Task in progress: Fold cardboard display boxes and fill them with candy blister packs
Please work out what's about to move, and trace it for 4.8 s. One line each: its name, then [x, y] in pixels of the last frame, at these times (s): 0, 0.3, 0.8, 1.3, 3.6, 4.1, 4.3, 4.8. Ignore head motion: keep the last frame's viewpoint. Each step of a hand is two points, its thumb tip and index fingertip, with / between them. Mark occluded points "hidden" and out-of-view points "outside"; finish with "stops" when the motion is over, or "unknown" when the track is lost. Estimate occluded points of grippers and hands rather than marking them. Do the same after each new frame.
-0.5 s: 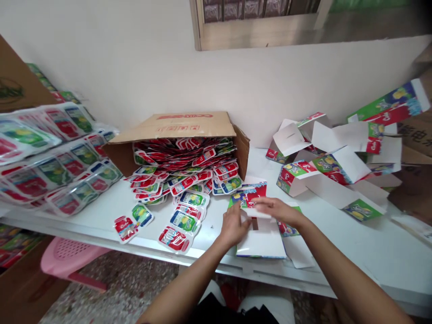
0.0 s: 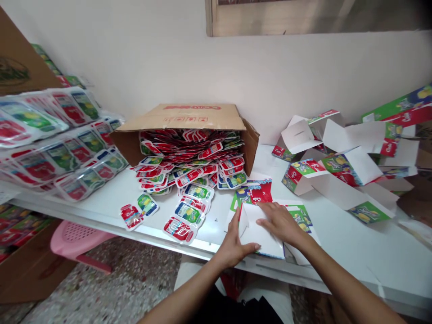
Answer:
Cola and Sprite cardboard display box: [261, 230] [259, 231] [259, 233] [261, 239] [254, 240] [256, 241] stops
left hand: [257, 247]/[238, 209] [258, 248]/[237, 209] [258, 248]/[238, 212] [247, 251]/[239, 229] [237, 230]/[236, 216] [237, 232]/[238, 216] [236, 232]/[237, 216] [235, 237]/[236, 225]
right hand: [259, 219]/[256, 204] [259, 220]/[256, 203] [260, 217]/[256, 203] [265, 220]/[260, 208] [262, 243]/[255, 237] [257, 246]/[255, 244] [258, 245]/[254, 247] [256, 241]/[245, 239]

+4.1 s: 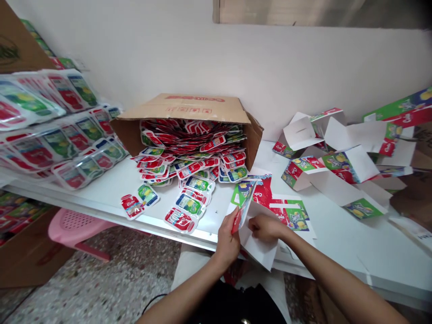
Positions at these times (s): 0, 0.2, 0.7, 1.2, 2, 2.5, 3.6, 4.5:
Cola and Sprite cardboard display box: [258, 231] [258, 233] [257, 234] [257, 235] [258, 224] [358, 88] [373, 102] [373, 102]
Cola and Sprite cardboard display box: [257, 192] [257, 192] [257, 192] [257, 192] [257, 192] [257, 192] [260, 208] [256, 230]
left hand: [239, 223]/[240, 208] [238, 222]/[239, 208] [236, 228]/[237, 216] [234, 228]/[236, 217] [237, 210]/[237, 202] [247, 214]/[244, 199] [243, 197]/[237, 206] [244, 200]/[234, 205]
right hand: [256, 237]/[254, 236] [257, 236]/[254, 238] [255, 232]/[245, 230] [255, 234]/[243, 226] [274, 212]/[274, 213] outside/[429, 103] [272, 219]/[270, 201] [265, 247]/[257, 215]

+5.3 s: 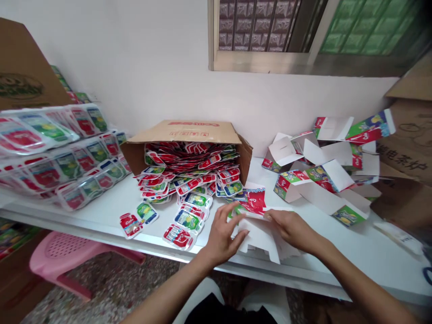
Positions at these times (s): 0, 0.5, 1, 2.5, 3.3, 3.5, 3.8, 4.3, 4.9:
Cola and Sprite cardboard display box: [255, 223] [255, 214] [266, 205] [241, 213] [238, 215] [237, 215] [242, 215] [249, 217] [246, 225]
left hand: [246, 234]/[247, 216] [253, 244]/[264, 244] [247, 219]/[255, 216] [243, 239]/[248, 225] [232, 236]/[233, 223] [221, 211]/[211, 202] [229, 209]/[224, 197] [235, 212]/[231, 197] [245, 235]/[223, 211]
right hand: [270, 220]/[267, 225] [265, 205]/[263, 208] [270, 217]/[265, 219] [260, 202]/[259, 201] [251, 214]/[253, 203] [251, 215]/[254, 205] [254, 217]/[256, 208] [268, 192]/[261, 197] [244, 217]/[243, 205]

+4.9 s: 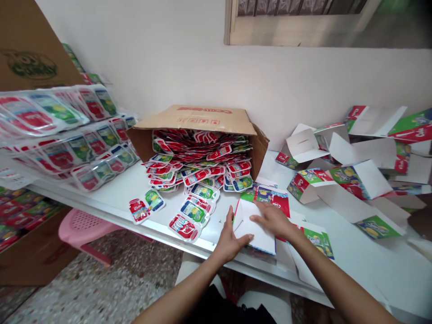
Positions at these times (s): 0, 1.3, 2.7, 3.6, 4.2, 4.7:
Cola and Sprite cardboard display box: [255, 227] [288, 222] [371, 129] stops
Cola and Sprite cardboard display box: hidden hidden [269, 221] [266, 231] [269, 240] [292, 265]
left hand: [253, 236]/[230, 207] [237, 242]/[230, 207] [257, 243]/[251, 223] [242, 219]/[254, 223] [245, 240]/[243, 222] [252, 287]/[250, 294]
right hand: [253, 216]/[253, 202] [309, 207]/[298, 206] [282, 233]/[289, 221] [267, 224]/[268, 212] [273, 219]/[267, 226] [281, 228]/[283, 232]

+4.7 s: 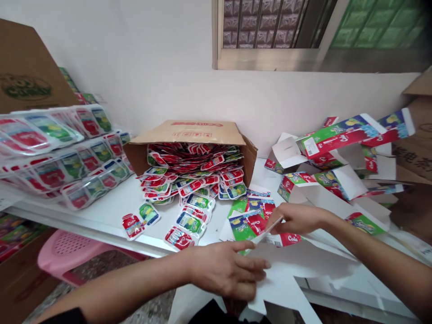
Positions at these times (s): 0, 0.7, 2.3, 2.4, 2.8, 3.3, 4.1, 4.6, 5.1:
Cola and Sprite cardboard display box: [283, 261] [267, 204] [252, 208] [252, 207] [254, 213] [252, 211] [256, 213] [255, 220] [255, 222]
left hand: [249, 286]/[248, 294] [243, 228]/[252, 228] [251, 233]/[256, 222] [251, 234]/[256, 222] [251, 236]/[258, 226] [236, 215]/[232, 202] [246, 209]/[241, 193] [251, 230]/[235, 204] [253, 234]/[237, 204]
right hand: [273, 228]/[275, 232] [297, 214]/[284, 187] [269, 202]/[266, 202] [265, 203]/[265, 202] [262, 210]/[265, 202] [264, 212]/[266, 203] [281, 192]/[270, 195] [253, 208]/[252, 200] [252, 208]/[254, 204]

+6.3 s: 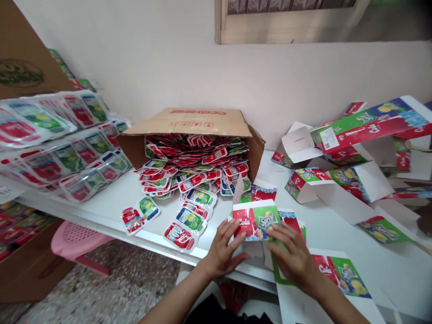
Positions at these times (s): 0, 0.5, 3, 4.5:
Cola and Sprite cardboard display box: [256, 221] [260, 241] [256, 231] hidden
left hand: [245, 256]/[245, 235] [254, 275]/[265, 259] [237, 240]/[238, 218] [247, 238]/[250, 231]
right hand: [278, 250]/[266, 246] outside unknown

